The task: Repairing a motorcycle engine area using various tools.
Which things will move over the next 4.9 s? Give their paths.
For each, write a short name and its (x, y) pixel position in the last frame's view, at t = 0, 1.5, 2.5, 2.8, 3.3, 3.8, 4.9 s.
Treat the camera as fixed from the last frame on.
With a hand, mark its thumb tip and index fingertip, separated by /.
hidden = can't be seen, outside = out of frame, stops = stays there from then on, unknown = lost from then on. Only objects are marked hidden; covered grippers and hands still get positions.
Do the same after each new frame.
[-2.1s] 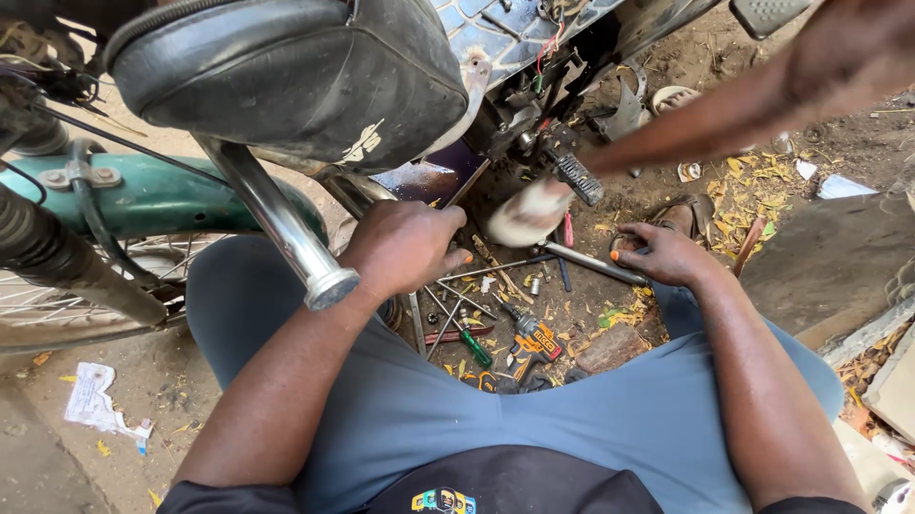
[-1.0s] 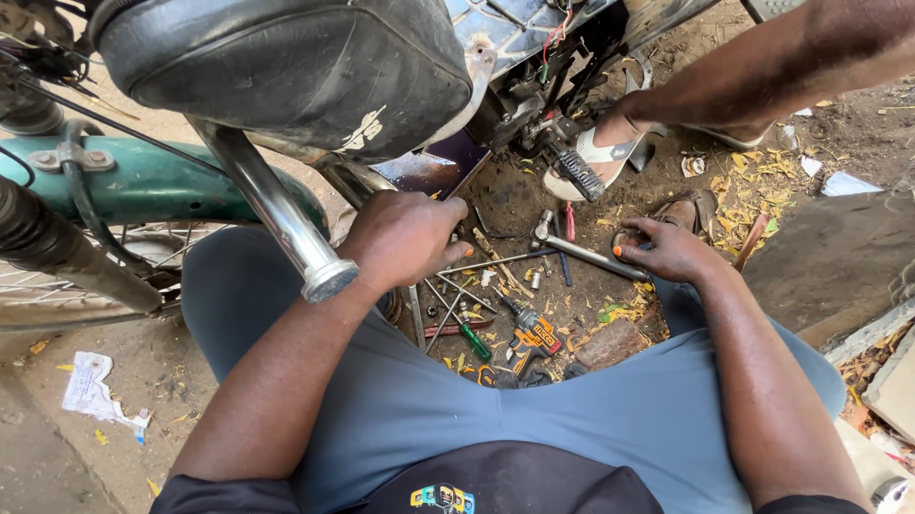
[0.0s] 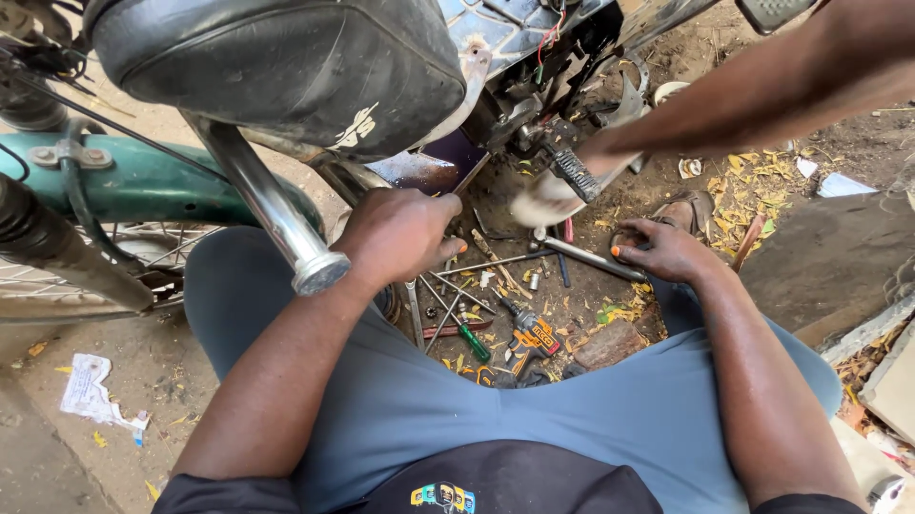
orange cordless impact driver: (535, 338) (535, 338) (535, 338) (535, 338) (535, 338) (535, 338) (517, 328)
grey rag: (540, 376) (540, 376) (540, 376) (540, 376) (540, 376) (540, 376) (567, 348)
left hand: (461, 247)/(443, 220) (466, 235)/(447, 205) (459, 221)/(455, 216) (456, 223)/(452, 220) (458, 225)/(439, 218) (487, 233)/(462, 221) (495, 259)/(483, 220)
right hand: (618, 253)/(623, 223) (572, 265)/(577, 239) (628, 191)/(598, 185) (575, 183)/(590, 174) (569, 185)/(589, 166) (568, 233)/(566, 234) (527, 365)/(527, 368)

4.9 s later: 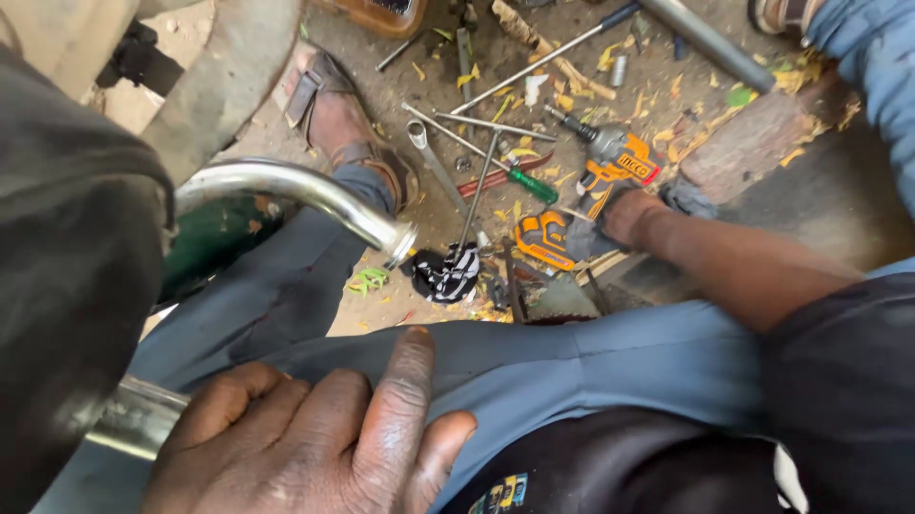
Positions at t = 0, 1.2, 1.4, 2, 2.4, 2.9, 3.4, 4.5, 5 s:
orange cordless impact driver: (598, 188) (654, 210) (656, 194) (714, 217) stops
grey rag: (678, 204) (807, 121) stops
black and white cloth: (446, 274) (446, 274) (446, 274) (446, 274) (446, 274) (319, 399) (723, 192) (669, 185) (610, 209)
left hand: (448, 431)/(408, 335) (430, 443)/(380, 346) (422, 452)/(371, 354) outside (315, 505)/(312, 470) (317, 430)/(325, 403) outside (643, 200)/(624, 207) (703, 207)/(661, 225)
right hand: (621, 229)/(622, 230) (643, 236)/(640, 228) (652, 230)/(640, 218) (631, 62)/(646, 57) (611, 111)/(615, 96) (597, 156)/(579, 136) (787, 398)/(766, 361) (781, 296)/(817, 295) (732, 236)/(735, 215)

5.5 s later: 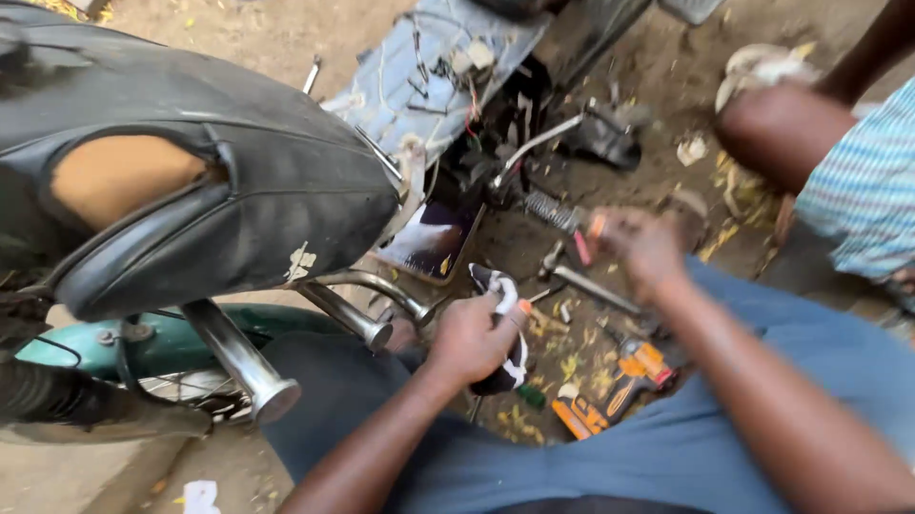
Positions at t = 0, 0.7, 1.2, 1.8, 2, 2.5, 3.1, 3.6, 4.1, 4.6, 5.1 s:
black and white cloth: (500, 328) (530, 310) (532, 314) (535, 349) (541, 358) (535, 375) (531, 387) (518, 371) (522, 360) (523, 357) (551, 337)
left hand: (523, 306)/(506, 324) (551, 338)/(519, 349) (549, 347)/(520, 357) (555, 368)/(529, 377) (556, 375)/(530, 382) (555, 382)/(538, 378) (549, 388)/(533, 378) (540, 381)/(516, 376) (539, 375)/(517, 373) (539, 371)/(523, 370) (541, 349)/(538, 336)
right hand: (598, 228)/(593, 220) (528, 176)/(529, 171) (517, 165)/(511, 174) (511, 163)/(513, 162) (517, 161)/(520, 159) (501, 138)/(510, 134) (421, 115)/(432, 112) (549, 138)/(555, 119) (532, 141)/(540, 135) (533, 114)/(533, 108) (562, 118)/(565, 113)

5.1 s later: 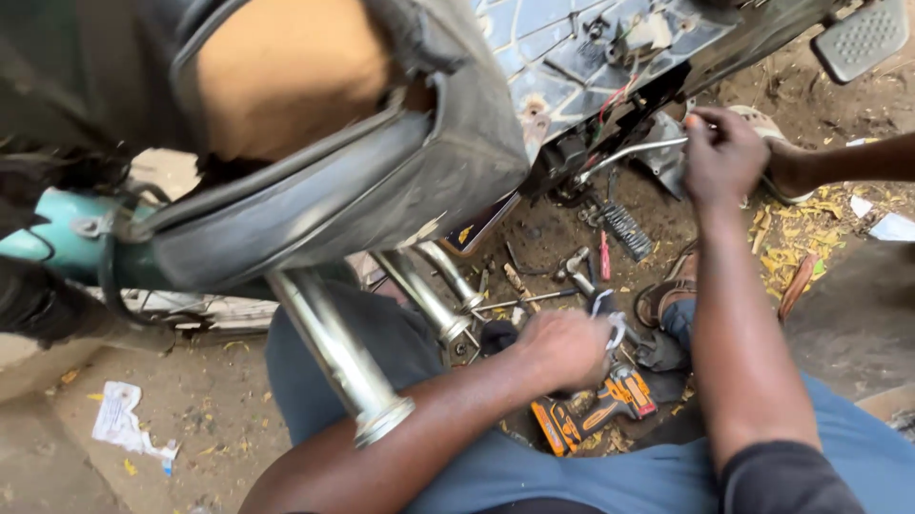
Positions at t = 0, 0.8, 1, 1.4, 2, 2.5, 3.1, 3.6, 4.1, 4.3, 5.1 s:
black and white cloth: (593, 340) (584, 268) (571, 309) (570, 313) (534, 341) (533, 362) (514, 365) (508, 359) stops
dark metal bolt: (565, 73) (565, 73) (565, 73) (575, 78) (556, 180) (557, 169) (651, 149) (614, 122) (606, 107) (602, 111) (606, 98)
left hand: (603, 357)/(595, 340) (587, 255)/(563, 257) (589, 269)/(565, 265) (587, 292)/(565, 279) (575, 345)/(570, 337) (570, 352)/(564, 346) (554, 353)/(542, 342) (547, 350)/(529, 339) stops
right hand: (689, 123)/(693, 118) (607, 205)/(605, 183) (603, 124)/(615, 97) (587, 95)/(598, 101) (561, 197)/(556, 194) (564, 181)/(559, 177) (648, 169)/(645, 162) (619, 141)/(622, 133) (612, 119)/(614, 115) (611, 126)/(611, 124) (613, 110)/(610, 106)

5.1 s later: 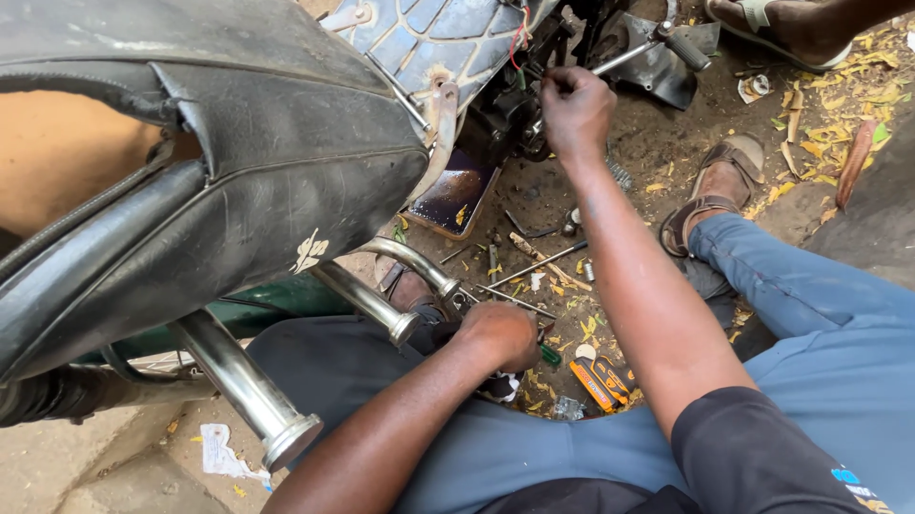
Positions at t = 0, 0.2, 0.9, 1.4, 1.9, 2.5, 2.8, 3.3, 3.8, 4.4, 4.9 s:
black and white cloth: (493, 371) (491, 371) (499, 368) (497, 362) (502, 363) (503, 350) (501, 349) (500, 349) (501, 351) stops
long silver bolt: (400, 94) (400, 94) hidden hidden (426, 82) (525, 162) (526, 165) (521, 168) (510, 170) (508, 163) (507, 161)
left hand: (530, 351)/(516, 342) (527, 352)/(516, 341) (525, 345)/(520, 337) (525, 341)/(517, 333) (530, 348)/(517, 337) (530, 330)/(522, 316) (528, 328)/(515, 320) (525, 328)/(516, 319) (527, 329)/(517, 321) (532, 330)/(519, 320) (536, 333)/(517, 325)
right hand: (546, 82)/(543, 78) (546, 81)/(543, 75) (539, 67)/(540, 71) (419, 96)/(420, 65) (432, 89)/(435, 80) (547, 172)/(549, 164) (542, 183)/(546, 178) (539, 185)/(540, 182) (520, 188)/(525, 185) (519, 184)/(525, 173) (507, 163)/(505, 163)

